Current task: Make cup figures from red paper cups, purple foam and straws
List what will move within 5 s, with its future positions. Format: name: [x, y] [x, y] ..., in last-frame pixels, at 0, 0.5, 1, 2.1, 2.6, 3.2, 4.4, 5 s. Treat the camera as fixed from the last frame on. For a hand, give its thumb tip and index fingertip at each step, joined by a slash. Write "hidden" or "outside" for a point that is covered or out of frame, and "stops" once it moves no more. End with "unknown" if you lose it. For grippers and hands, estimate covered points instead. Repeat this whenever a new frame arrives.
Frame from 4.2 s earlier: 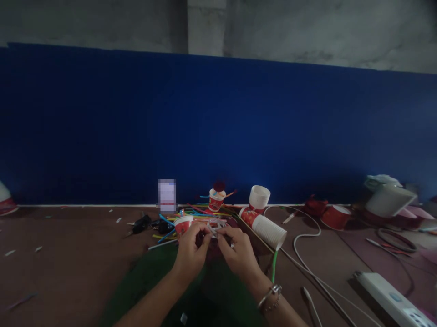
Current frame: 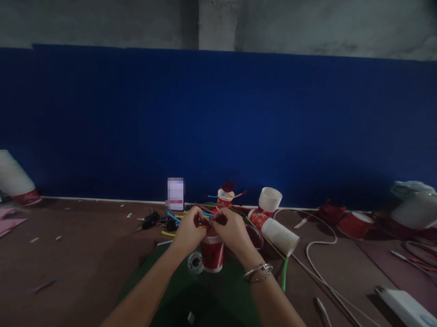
purple foam circle: hidden hidden hidden hidden hidden hidden [217, 210] [218, 220]
left hand: [207, 227]/[202, 221] [205, 229]/[205, 223] [213, 230]/[207, 221] [206, 226]/[210, 228] [207, 225]/[210, 224] [210, 234]/[213, 216] [212, 228]/[213, 225] [213, 236]/[214, 230]
right hand: [212, 222]/[213, 221] [211, 223]/[216, 226] [213, 224]/[217, 227] [213, 222]/[211, 229] [216, 222]/[213, 227] [214, 225]/[205, 221] [222, 214]/[222, 212] [225, 216]/[213, 210]

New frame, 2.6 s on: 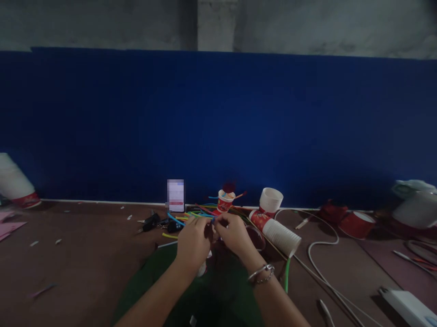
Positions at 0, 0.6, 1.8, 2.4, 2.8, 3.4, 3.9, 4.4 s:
red paper cup with straw arms: [206, 257] [207, 259] [213, 252] [212, 260] [214, 261] stops
purple foam circle: hidden hidden [218, 211] [219, 221] [218, 224] stops
left hand: [208, 227]/[211, 226] [211, 236]/[214, 217] [213, 230]/[214, 227] [214, 237]/[216, 231] [216, 242]/[222, 231] [223, 234]/[223, 229] [223, 233]/[222, 227] [222, 230]/[222, 226]
right hand: [217, 223]/[214, 228] [215, 227]/[206, 222] [223, 215]/[223, 214] [226, 217]/[214, 211] [224, 219]/[211, 213] [224, 219]/[214, 213] [223, 219]/[213, 214] [221, 219]/[212, 210]

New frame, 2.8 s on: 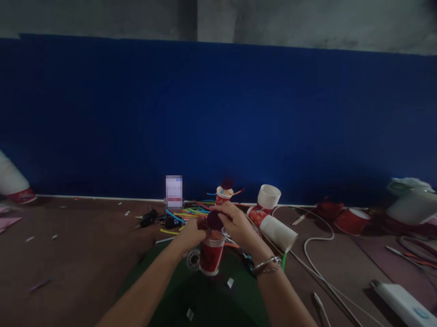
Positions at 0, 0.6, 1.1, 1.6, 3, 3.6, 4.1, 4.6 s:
left hand: [213, 237]/[219, 227] [220, 230]/[220, 225] [220, 229]/[219, 223] [219, 226]/[219, 223] [215, 220]/[212, 227] [217, 221]/[214, 227] [216, 221]/[213, 221] [217, 226]/[214, 226]
right hand: [221, 215]/[209, 210] [222, 215]/[211, 210] [220, 215]/[210, 210] [218, 215]/[210, 206] [215, 230]/[209, 222] [214, 230]/[208, 223] [213, 227]/[209, 221] [217, 230]/[216, 230]

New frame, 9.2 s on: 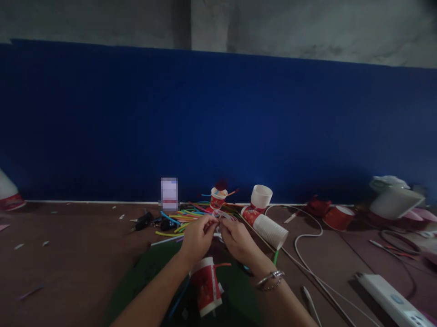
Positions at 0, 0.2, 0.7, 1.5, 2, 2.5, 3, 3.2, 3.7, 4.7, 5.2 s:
thin white tape ring: [224, 220] [224, 220] hidden hidden [247, 236] stops
left hand: [216, 224]/[218, 224] [216, 224]/[218, 224] [216, 224]/[219, 225] [207, 209]/[217, 218] [195, 213]/[200, 196] [212, 216]/[213, 215] [208, 214]/[210, 218] [209, 214]/[210, 219] [210, 215]/[212, 220] [209, 213]/[211, 219] [213, 215]/[214, 221]
right hand: [221, 224]/[216, 235] [222, 225]/[218, 235] [220, 223]/[219, 237] [219, 218]/[220, 223] [212, 222]/[217, 224] [216, 221]/[227, 218] [216, 221]/[217, 227] stops

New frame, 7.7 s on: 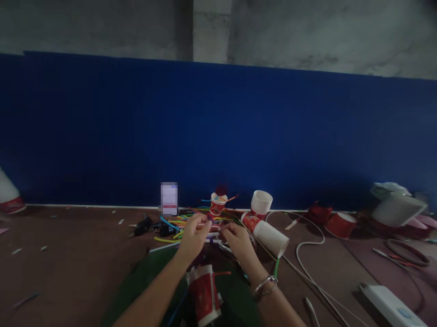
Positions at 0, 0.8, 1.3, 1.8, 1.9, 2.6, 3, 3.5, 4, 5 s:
red paper cup with straw arms: [204, 294] [204, 294] [204, 294] [204, 294] [204, 294] [204, 294] [204, 294] [197, 304] [198, 296] [212, 293]
small purple foam piece: [220, 229] [220, 227] [208, 235] [207, 239] [207, 239] [207, 239] [207, 238] [212, 256] hidden hidden
left hand: [209, 221]/[211, 225] [201, 225]/[200, 230] [200, 249]/[197, 253] [204, 251]/[202, 254] [204, 250]/[202, 253] [204, 249]/[201, 254] [206, 246]/[199, 255] [192, 252]/[185, 258] [193, 247]/[187, 255] [212, 232]/[217, 231]
right hand: [222, 229]/[221, 239] [219, 227]/[217, 232] [209, 233]/[209, 239] [208, 239]/[207, 243] [207, 238]/[207, 242] [206, 242]/[205, 243] [207, 244]/[203, 233] [223, 258]/[219, 261] [234, 285]/[227, 283] [243, 244]/[240, 245]

